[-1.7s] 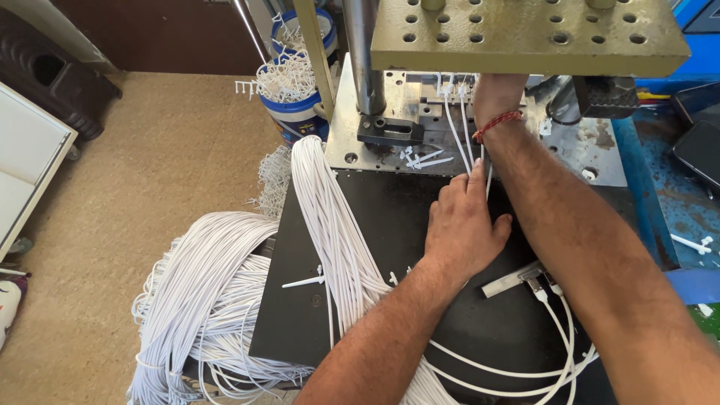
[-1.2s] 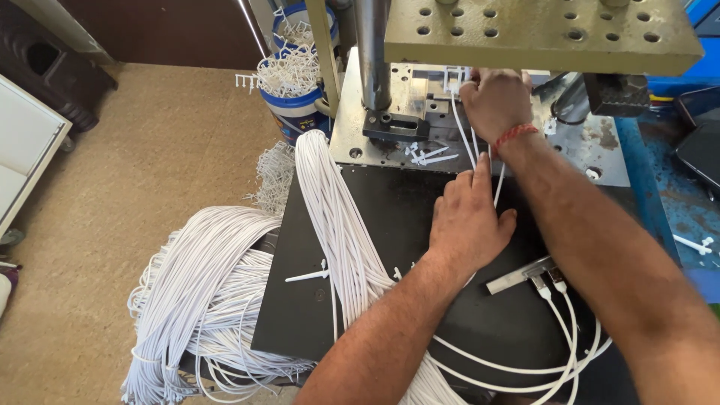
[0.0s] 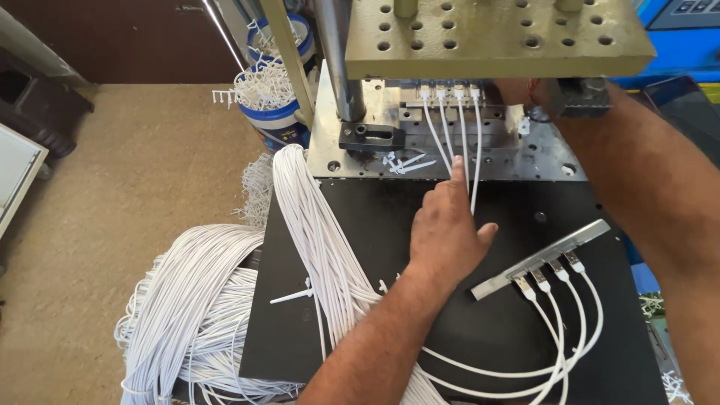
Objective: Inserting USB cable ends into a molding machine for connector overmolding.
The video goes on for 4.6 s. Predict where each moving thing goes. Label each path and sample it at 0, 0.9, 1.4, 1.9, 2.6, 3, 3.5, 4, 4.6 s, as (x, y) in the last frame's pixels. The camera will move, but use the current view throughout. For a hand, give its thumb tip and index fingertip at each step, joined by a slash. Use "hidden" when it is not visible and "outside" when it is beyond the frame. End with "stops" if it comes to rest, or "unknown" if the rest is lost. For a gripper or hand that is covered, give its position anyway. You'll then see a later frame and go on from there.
metal connector holder bar: (448, 84) (468, 121) (508, 211) (495, 218) stops
metal connector holder bar: (540, 259) (540, 259) (540, 259) (513, 275) hidden hidden (452, 97) (456, 92) (461, 86)
bunch of four white USB cables: (458, 146) (480, 224) hidden hidden hidden hidden hidden hidden hidden
bunch of four white USB cables: (571, 332) (571, 332) (571, 332) (560, 353) (455, 179) (458, 174) (455, 176) (448, 199) (460, 184)
left hand: (495, 231)/(451, 160) (498, 227)/(509, 233) unknown
right hand: (482, 48)/(474, 27) (505, 148)/(514, 126) (536, 250)/(535, 218) (544, 283)/(545, 259) (478, 61)/(450, 52) (487, 79)/(478, 52) (473, 115)/(477, 94) (454, 140)/(457, 110) (555, 207)/(559, 157)

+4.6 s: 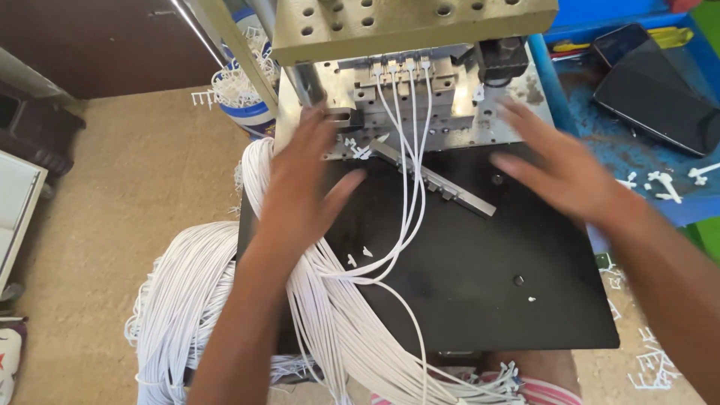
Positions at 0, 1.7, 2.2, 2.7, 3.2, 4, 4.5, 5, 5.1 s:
metal connector holder bar: (433, 179) (433, 179) (433, 179) (507, 285) (524, 286) stops
single white USB cable: (419, 328) (419, 328) (419, 328) (419, 328) (419, 328) (471, 370) (503, 368) stops
right hand: (506, 166)/(507, 116) (562, 346)/(603, 298) (524, 245)/(528, 202) (553, 317)/(554, 292) outside/(509, 384) outside/(488, 367) (525, 376)/(495, 331) (519, 372)/(490, 326) (518, 371)/(490, 327)

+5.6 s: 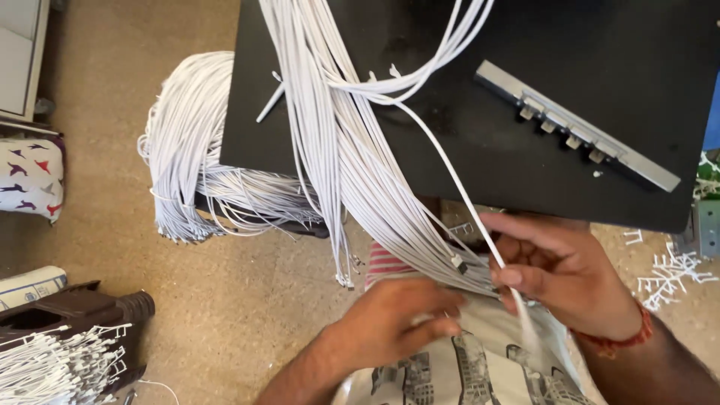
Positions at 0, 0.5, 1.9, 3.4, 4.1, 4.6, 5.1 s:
single white USB cable: (484, 231) (314, 198) (366, 198) stops
small bunch of white USB cables: hidden hidden (461, 223) (458, 230) (466, 228) (546, 293) outside
left hand: (454, 327)/(459, 302) (298, 232)/(301, 224) (407, 256)/(419, 246) (306, 228)/(311, 221) (328, 231)/(336, 226) (526, 275)/(556, 239) (648, 182)/(612, 181)
right hand: (515, 274)/(488, 222) (426, 338)/(408, 315) (479, 251)/(463, 241) (441, 268)/(436, 244) (466, 246)/(458, 242) (555, 303)/(527, 297) outside

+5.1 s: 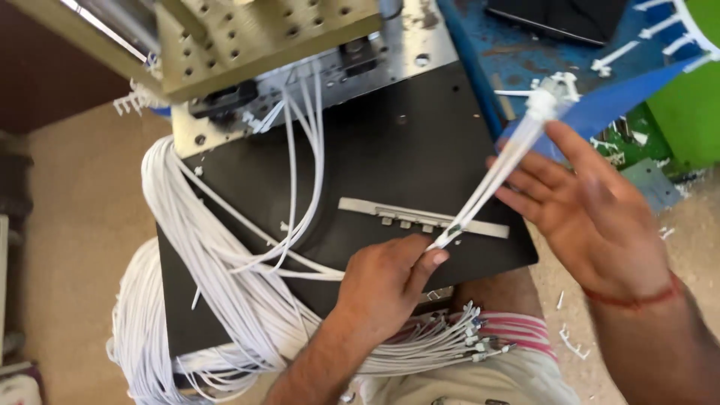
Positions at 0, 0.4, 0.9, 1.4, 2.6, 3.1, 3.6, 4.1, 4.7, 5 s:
single white USB cable: (317, 304) (317, 304) (317, 304) (317, 304) (317, 304) (264, 327) (317, 305) (311, 316) (458, 230) (452, 229)
small bunch of white USB cables: (484, 194) (501, 199) (499, 195) (511, 219) (460, 212) (464, 208) (466, 222) (480, 237) (483, 224) (477, 233)
left hand: (441, 253)/(429, 255) (432, 265)/(426, 273) (422, 274)/(422, 260) (400, 316)/(404, 301) (386, 385)/(388, 368) outside/(272, 388) (373, 358)/(370, 348) (381, 394)/(389, 375) (428, 313)/(422, 296) (426, 322)/(420, 304)
right hand: (579, 173)/(541, 126) (558, 153)/(543, 122) (540, 164)/(523, 143) (535, 187)/(513, 177) (467, 194)/(454, 210) (473, 198)/(463, 212) (475, 213)/(458, 216) (477, 232)/(460, 229) (475, 207)/(459, 193) (464, 216)/(441, 195)

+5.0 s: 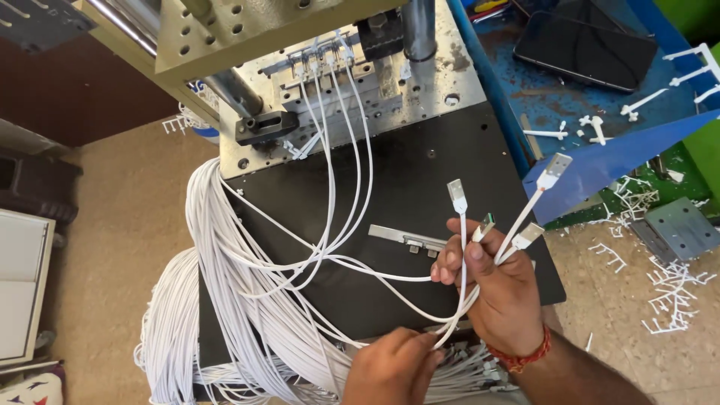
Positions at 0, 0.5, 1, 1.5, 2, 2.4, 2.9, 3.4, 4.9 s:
metal connector holder bar: (422, 242) (422, 242) (447, 242) (442, 155) (425, 155) (425, 161) (428, 165) (430, 160) (422, 166)
small bunch of white USB cables: (489, 264) (455, 265) (485, 262) (475, 135) (453, 184) (460, 191) (466, 197) (457, 198) (473, 182)
left hand: (436, 354)/(430, 335) (419, 210)/(408, 143) (420, 241)/(439, 203) (406, 202)/(405, 199) (407, 190)/(406, 190) (382, 201)/(376, 185) (392, 198)/(383, 185) (396, 201)/(393, 178) (392, 207)/(397, 171)
right hand: (476, 248)/(452, 225) (431, 270)/(413, 278) (484, 251)/(465, 249) (461, 111)/(456, 124) (429, 176)/(430, 183) (434, 189)/(435, 192) (444, 191)/(451, 200) (430, 197)/(434, 197) (479, 165)/(461, 178)

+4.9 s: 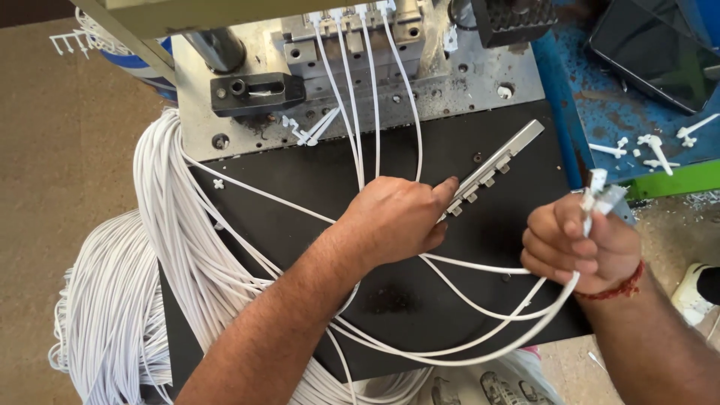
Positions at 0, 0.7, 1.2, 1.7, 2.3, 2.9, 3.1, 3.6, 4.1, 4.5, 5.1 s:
metal connector holder bar: (478, 178) (491, 168) (486, 168) (483, 165) (495, 159) (487, 156) (487, 156) (476, 171) (477, 166) (474, 185) (472, 185)
small bunch of white USB cables: (585, 236) (556, 218) (512, 227) (495, 226) (551, 234) (526, 222) (530, 216) (508, 224) (485, 223) (529, 217) (526, 228)
left hand: (438, 228)/(445, 180) (437, 227)/(449, 175) (440, 225)/(444, 184) (442, 227)/(433, 203) (469, 224)/(450, 198) (500, 229)/(494, 216) (500, 215)/(495, 194) (434, 250)/(438, 187) (432, 239)/(437, 184) (422, 250)/(440, 185) (421, 252)/(440, 184)
right hand: (594, 213)/(570, 228) (518, 196)/(519, 182) (481, 208)/(480, 231) (464, 223)/(464, 233) (559, 227)/(564, 196) (537, 208)/(523, 185) (514, 210)/(510, 197) (485, 222)/(484, 208) (479, 223)/(472, 203) (519, 205)/(509, 188) (498, 220)/(503, 211)

